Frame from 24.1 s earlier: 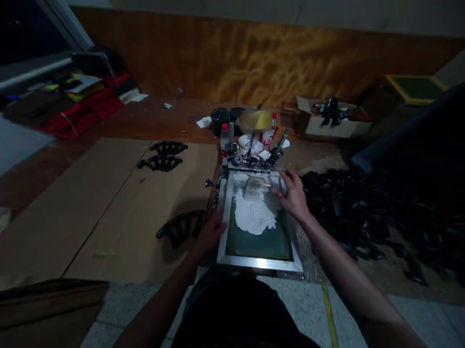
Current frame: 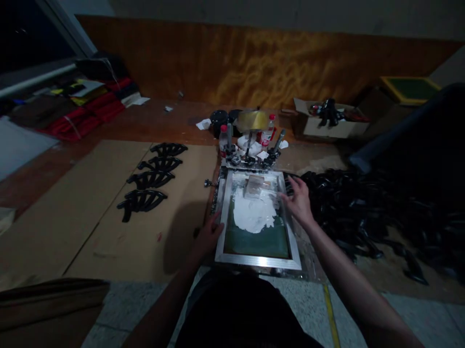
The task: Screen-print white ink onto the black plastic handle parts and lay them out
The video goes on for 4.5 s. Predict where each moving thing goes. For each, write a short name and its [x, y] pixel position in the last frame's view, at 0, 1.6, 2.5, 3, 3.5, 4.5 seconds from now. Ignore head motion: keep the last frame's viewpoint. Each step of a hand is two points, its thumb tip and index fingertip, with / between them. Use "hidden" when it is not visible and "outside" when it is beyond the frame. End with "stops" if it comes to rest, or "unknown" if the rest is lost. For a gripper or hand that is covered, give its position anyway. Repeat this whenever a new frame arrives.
aluminium screen-printing frame: [256, 217] [279, 175] stops
black plastic handle: hidden [250, 214] hidden hidden [187, 226] [186, 233]
black plastic handle: hidden hidden hidden [306, 232] [295, 232] [270, 212]
left hand: [222, 224]/[220, 214] [217, 171]/[223, 170] unknown
right hand: [282, 193]/[286, 182] [259, 214]/[262, 212] [366, 243]/[363, 242] [320, 229]/[335, 230] [301, 240]/[294, 231] [270, 213]/[272, 208]

